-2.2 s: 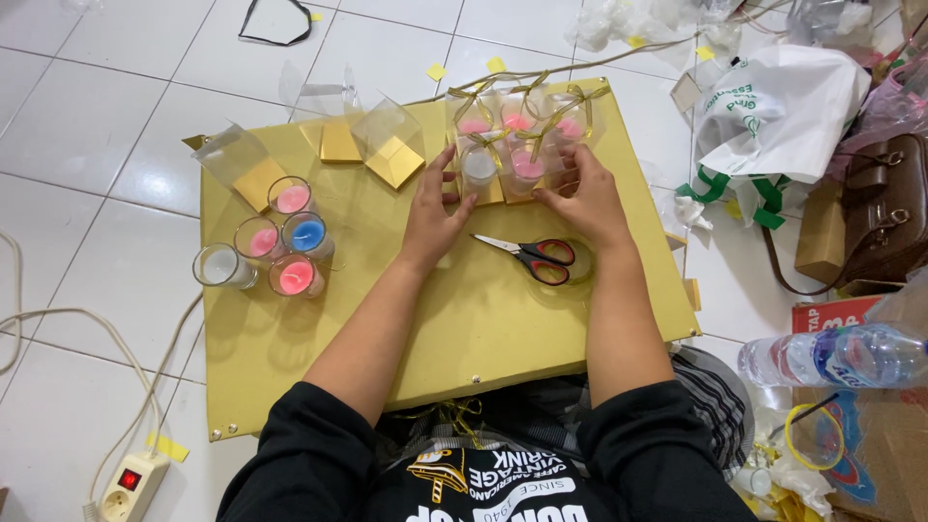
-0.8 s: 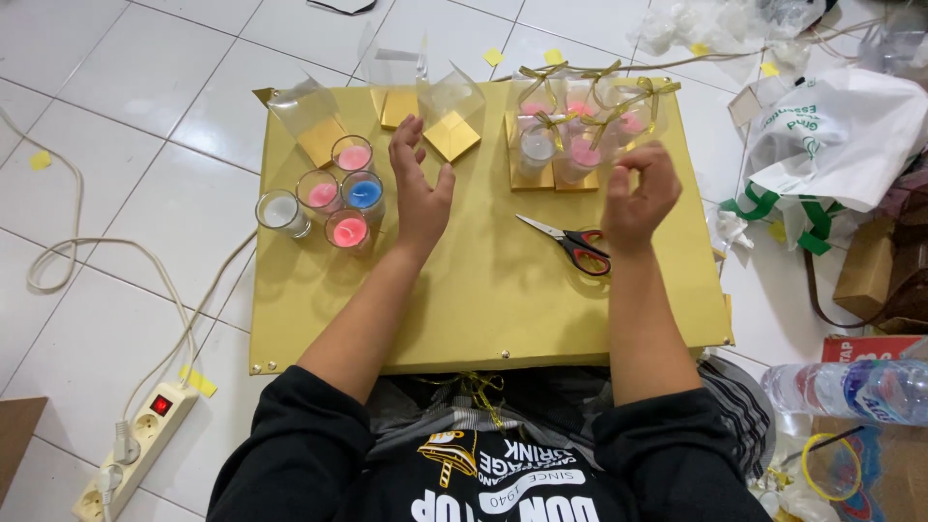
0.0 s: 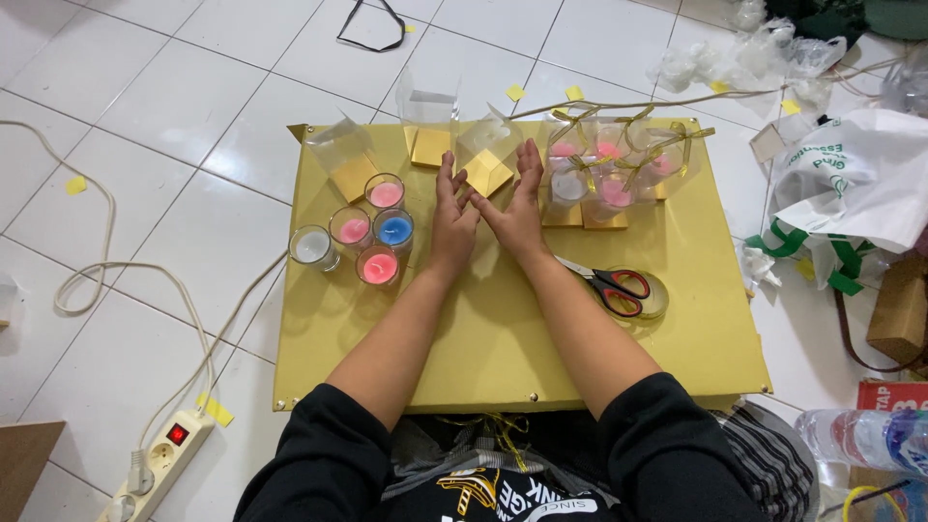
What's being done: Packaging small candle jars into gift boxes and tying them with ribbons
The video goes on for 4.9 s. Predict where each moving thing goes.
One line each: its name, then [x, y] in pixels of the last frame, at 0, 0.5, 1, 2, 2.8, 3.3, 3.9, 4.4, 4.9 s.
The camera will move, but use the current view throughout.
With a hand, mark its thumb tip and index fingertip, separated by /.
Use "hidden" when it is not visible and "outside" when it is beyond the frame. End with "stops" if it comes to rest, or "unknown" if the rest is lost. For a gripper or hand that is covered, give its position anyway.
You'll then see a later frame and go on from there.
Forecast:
clear gift box with gold base: [489, 157] [492, 169] [489, 172] [506, 221] [513, 210] [501, 212] [516, 207] stops
left hand: [474, 209]/[447, 152] [477, 219]/[459, 163] [475, 223]/[471, 168] [502, 215]/[482, 156] [491, 205]/[489, 151] [500, 218]/[473, 150] [468, 185]/[468, 146] [504, 213]/[480, 162] [482, 193]/[475, 152]
right hand: [473, 196]/[533, 138] [469, 197]/[523, 136] [469, 202]/[527, 152] [523, 239]/[545, 171] [542, 203]/[529, 169] [517, 217]/[523, 180] [545, 196]/[542, 161] [515, 217]/[547, 158] [516, 216]/[543, 201]

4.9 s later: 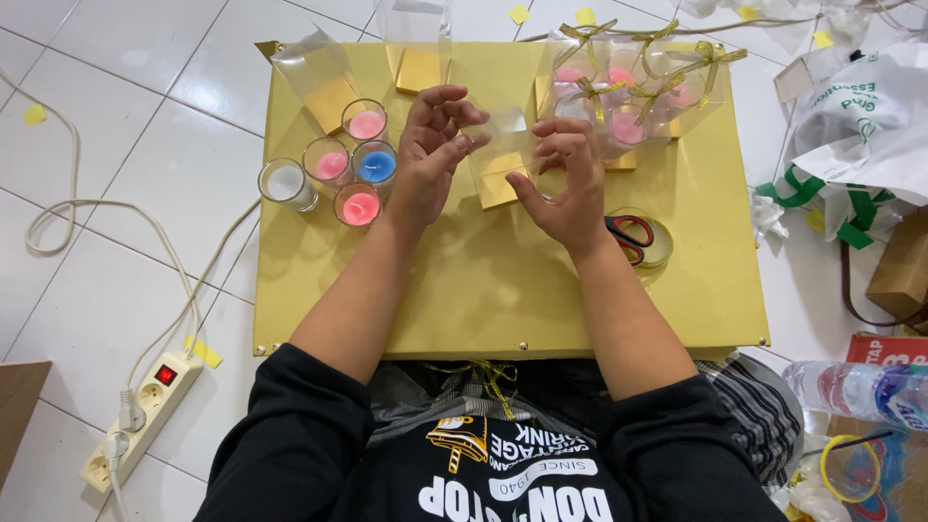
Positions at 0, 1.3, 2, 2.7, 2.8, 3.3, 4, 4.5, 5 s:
clear gift box with gold base: [500, 161] [503, 172] [500, 184] [506, 190] stops
blue candle in glass jar: [376, 165] [376, 165] [376, 165] [376, 165] [376, 165] [376, 165] [401, 175] [423, 191] [493, 137]
left hand: [469, 143]/[460, 91] [482, 143]/[477, 143] [506, 194]/[510, 169] [394, 230]/[391, 204] [377, 224]/[364, 205] [384, 216]/[354, 186] [396, 219]/[366, 190] [446, 220]/[394, 178] [502, 175]/[466, 113]
right hand: [509, 171]/[540, 153] [521, 168]/[523, 130] [518, 178]/[535, 170] [503, 191]/[511, 176] [471, 209]/[465, 201] [403, 194]/[398, 129] [396, 196]/[420, 166] [415, 208]/[441, 146] [502, 150]/[516, 120]

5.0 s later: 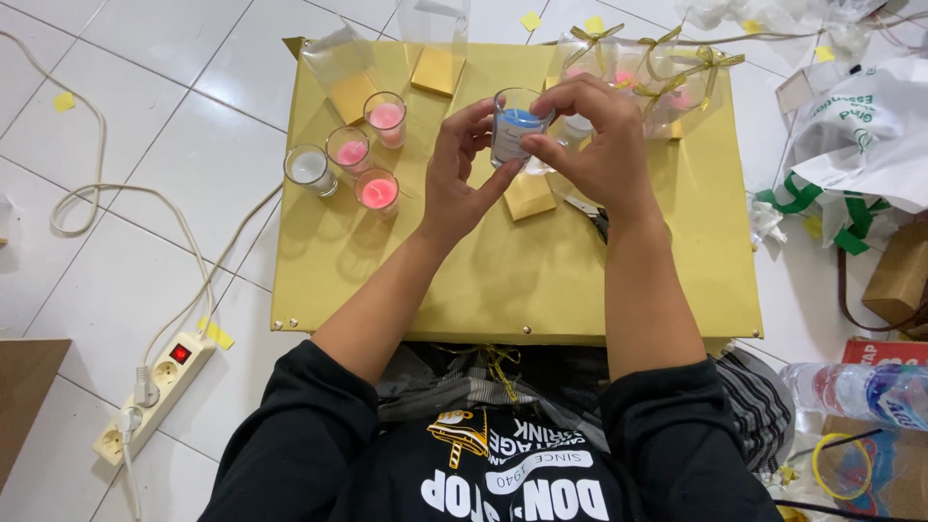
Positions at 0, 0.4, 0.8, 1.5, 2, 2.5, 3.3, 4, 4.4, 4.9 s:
clear gift box with gold base: [529, 191] [529, 191] [541, 167] [555, 154] stops
blue candle in glass jar: [516, 128] [537, 119] [563, 105] [525, 122] [523, 117] [499, 110] [512, 115] [516, 119] [503, 108] [516, 123]
left hand: [520, 168]/[490, 106] [545, 207]/[502, 98] [516, 200]/[530, 137] [521, 153]/[517, 116] [512, 138]/[515, 118] [488, 123]/[494, 106] [507, 133]/[497, 116] [511, 144]/[501, 123] [498, 131]/[491, 107] [512, 139]/[503, 113]
right hand: [521, 143]/[537, 114] [544, 128]/[560, 109] [578, 112]/[584, 100] [531, 130]/[543, 100] [529, 137]/[548, 79] [551, 118]/[550, 87] [519, 134]/[524, 103] [526, 147]/[529, 114] [521, 135]/[515, 97] [521, 132]/[518, 109]

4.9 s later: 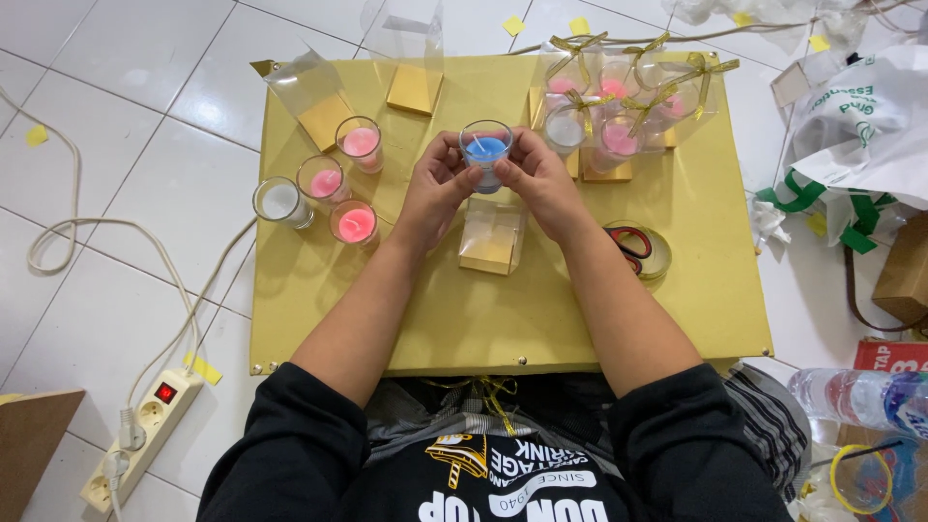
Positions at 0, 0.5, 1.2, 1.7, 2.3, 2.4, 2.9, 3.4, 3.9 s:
left hand: [485, 168]/[474, 140] [479, 166]/[471, 147] [477, 165]/[470, 149] [461, 151]/[468, 156] [450, 146]/[465, 149] [457, 151]/[469, 145] [469, 162]/[474, 137] [459, 164]/[469, 138] [470, 168]/[474, 144]

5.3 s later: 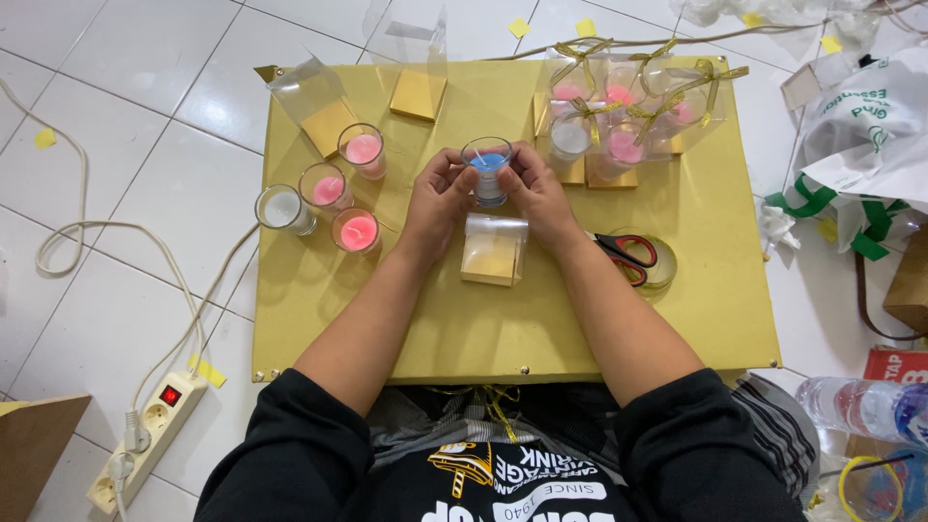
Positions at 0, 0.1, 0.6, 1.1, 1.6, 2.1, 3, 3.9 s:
clear gift box with gold base: [493, 249] [493, 249] [493, 249] [493, 249] [493, 249] [495, 243] [491, 212] [487, 216]
blue candle in glass jar: [487, 170] [483, 170] [489, 171] [487, 170] [505, 159] [525, 147] [552, 143] [547, 154]
left hand: [473, 169]/[474, 162] [464, 160]/[472, 157] [480, 171]/[475, 162] [472, 165]/[471, 161] [476, 202]/[477, 130] [490, 285]/[495, 191] [486, 201]/[500, 178] [489, 187]/[494, 174]
right hand: [501, 166]/[492, 150] [510, 157]/[492, 157] [510, 158]/[490, 153] [503, 168]/[491, 149] [507, 176]/[502, 136] [534, 163]/[521, 118] [570, 164]/[549, 112] [552, 186]/[542, 123]

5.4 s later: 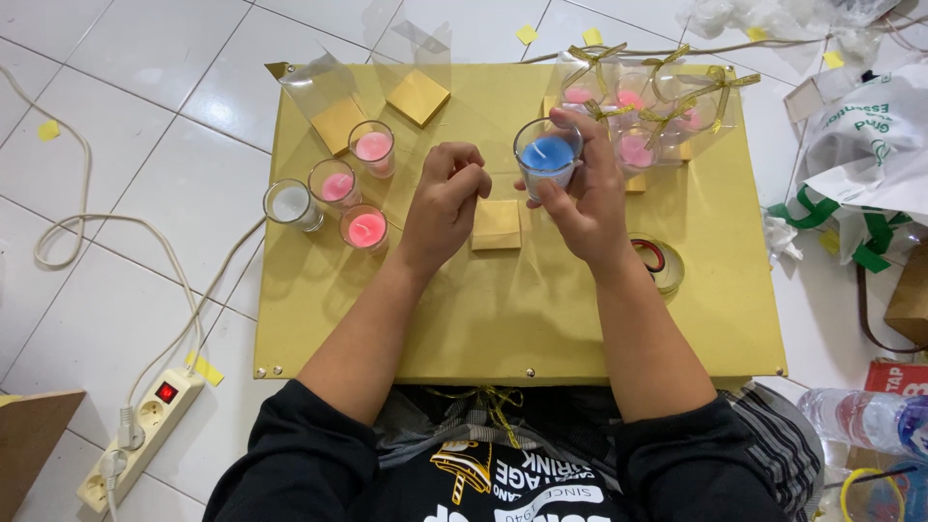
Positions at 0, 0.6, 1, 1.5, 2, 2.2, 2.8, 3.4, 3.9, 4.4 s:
blue candle in glass jar: [547, 158] [538, 160] [532, 171] [496, 191] [493, 198] [493, 199] [502, 203] stops
left hand: [474, 171]/[485, 197] [514, 222]/[482, 187] [515, 231]/[478, 183] [513, 238]/[473, 185] [513, 234]/[468, 183] [515, 238]/[475, 182] [517, 242]/[515, 167] [515, 244]/[498, 175] [512, 201]/[502, 192] [507, 206]/[496, 165]
right hand: [541, 183]/[559, 112] [526, 184]/[551, 108] [521, 197]/[530, 128] [515, 216]/[502, 167] [514, 213]/[494, 173] [510, 217]/[497, 177] [518, 209]/[538, 192] [509, 216]/[516, 202] [518, 208]/[521, 202] [525, 201]/[540, 182]

